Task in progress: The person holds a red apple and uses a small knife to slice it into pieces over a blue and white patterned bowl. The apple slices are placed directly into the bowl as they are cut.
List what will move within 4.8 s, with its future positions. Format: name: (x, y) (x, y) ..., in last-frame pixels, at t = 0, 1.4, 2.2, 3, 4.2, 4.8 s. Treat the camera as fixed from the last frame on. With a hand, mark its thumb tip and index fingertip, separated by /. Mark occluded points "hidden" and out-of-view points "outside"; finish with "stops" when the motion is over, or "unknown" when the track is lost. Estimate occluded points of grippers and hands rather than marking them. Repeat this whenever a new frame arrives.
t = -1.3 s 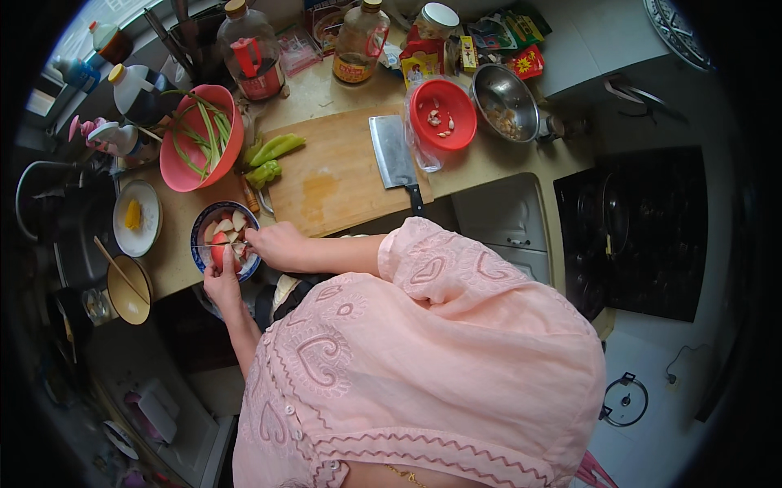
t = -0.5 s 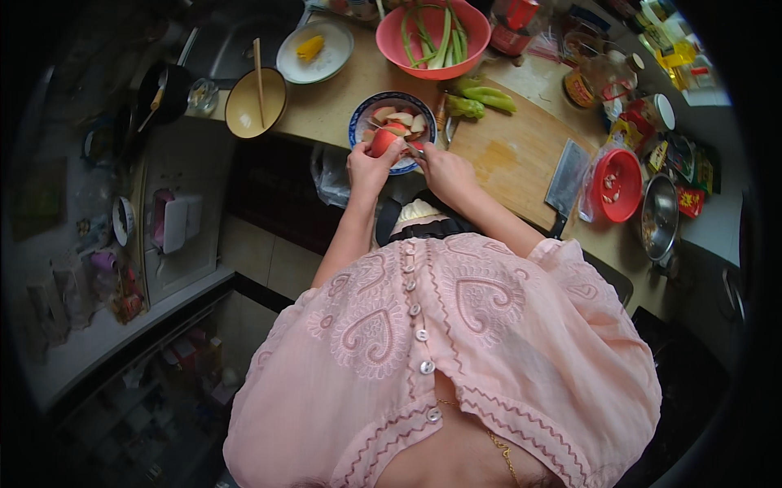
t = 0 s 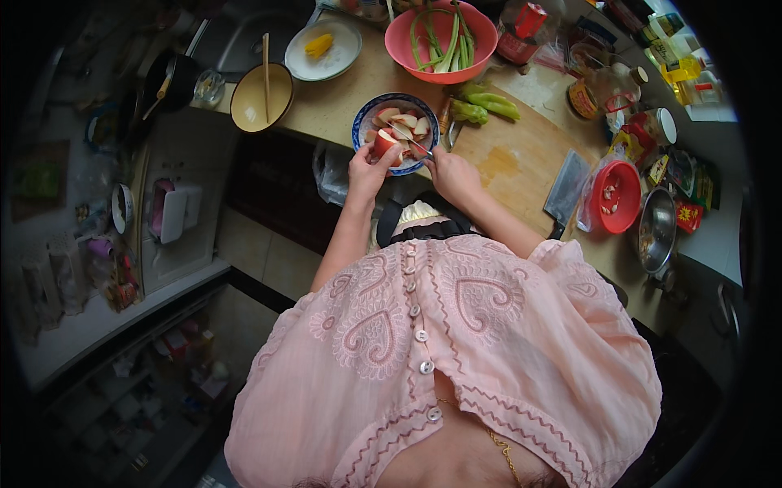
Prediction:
small knife: (408, 139) (398, 146) (401, 148) (393, 142) stops

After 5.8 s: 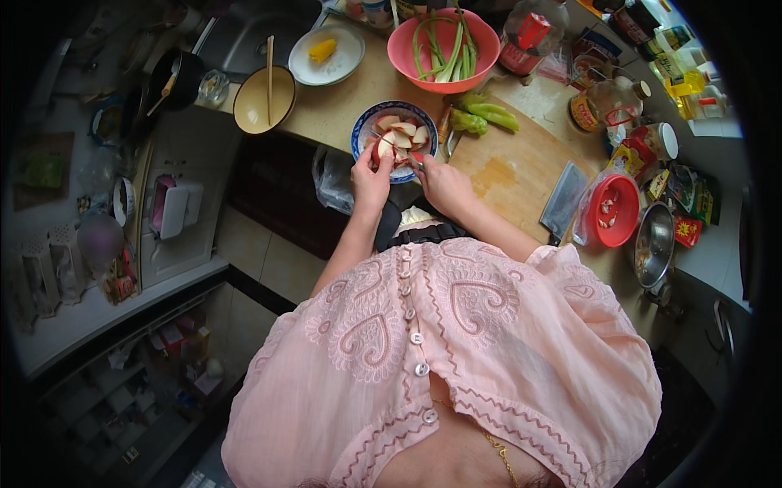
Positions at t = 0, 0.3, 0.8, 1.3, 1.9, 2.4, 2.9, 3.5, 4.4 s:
left hand: (389, 150)/(382, 141) (391, 148)/(382, 139) (385, 147)/(380, 140) (377, 153)/(386, 152) (388, 156)/(385, 144) (381, 152)/(380, 142) (392, 150)/(384, 147) (398, 154)/(391, 147) (373, 157)/(371, 140)
right hand: (417, 170)/(429, 169) (417, 168)/(430, 167) (416, 167)/(429, 165) (416, 167)/(426, 163) (412, 172)/(415, 162) (414, 172)/(418, 164) (416, 166)/(424, 160) (416, 165)/(427, 161) (413, 172)/(424, 169)

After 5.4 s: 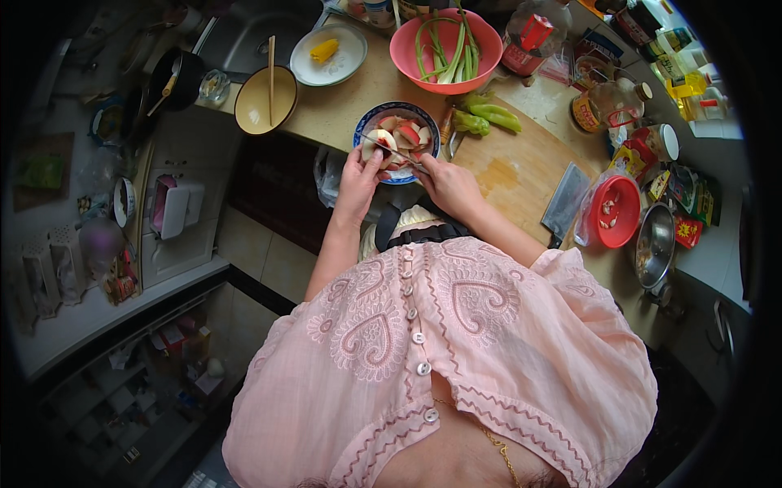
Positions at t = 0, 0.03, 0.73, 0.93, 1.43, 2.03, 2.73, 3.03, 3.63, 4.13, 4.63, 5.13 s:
left hand: (377, 151)/(381, 143) (377, 151)/(378, 143) (386, 156)/(369, 142) (389, 157)/(374, 142) (387, 158)/(373, 146) (388, 157)/(373, 145) (392, 158)/(377, 148) (394, 158)/(379, 147) (395, 158)/(379, 147) (392, 156)/(377, 148) (362, 146)/(372, 144) (362, 145)/(377, 151)

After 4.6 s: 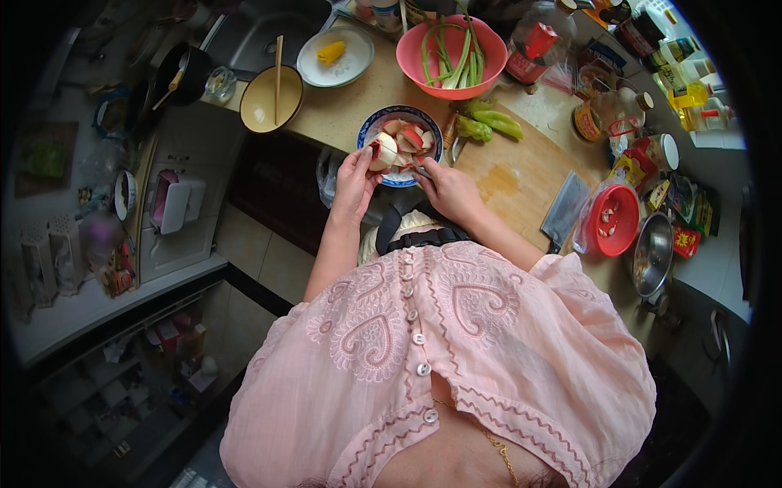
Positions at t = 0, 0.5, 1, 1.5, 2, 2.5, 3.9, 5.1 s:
small knife: (404, 167) (397, 159) (397, 157) (400, 158) (403, 157) (403, 157) (398, 139) (399, 149)
left hand: (366, 148)/(375, 146) (366, 147)/(380, 153) (370, 146)/(384, 156) (377, 150)/(389, 161) (379, 150)/(393, 159) (379, 151)/(391, 158) (384, 154)/(372, 141) (384, 157)/(369, 145)

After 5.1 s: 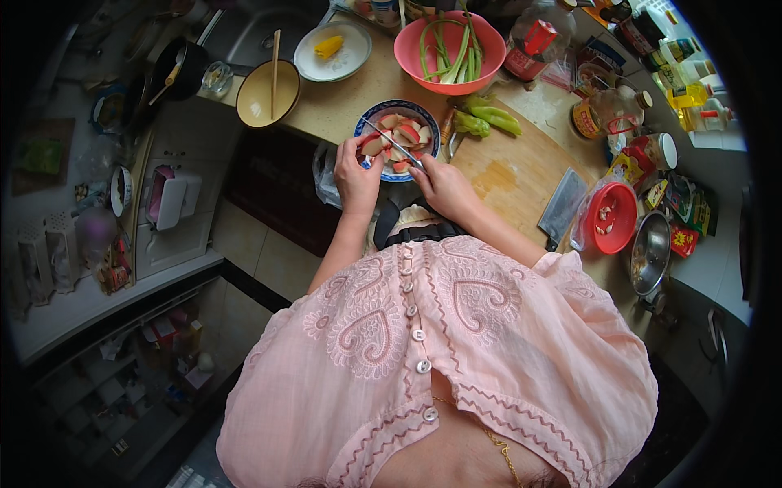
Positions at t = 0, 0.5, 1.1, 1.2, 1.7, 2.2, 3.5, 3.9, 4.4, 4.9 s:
red apple: (373, 145) (380, 147) (380, 148) (370, 147) (382, 146) (388, 146) (387, 144) (373, 143) stops

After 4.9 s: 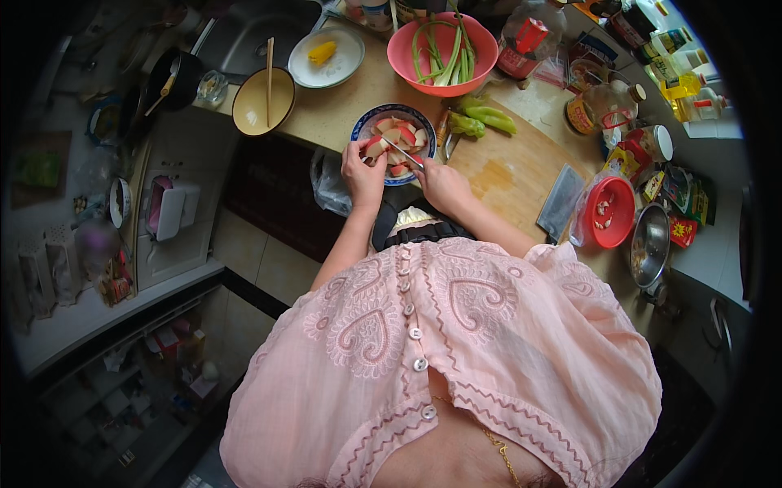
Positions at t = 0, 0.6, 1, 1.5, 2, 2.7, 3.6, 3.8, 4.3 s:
left hand: (383, 152)/(367, 143) (363, 152)/(362, 141) (370, 153)/(354, 145) (375, 151)/(357, 141) (378, 151)/(359, 143) (385, 156)/(371, 149) (391, 158)/(377, 150) (385, 157)/(372, 150) (383, 155)/(369, 147)

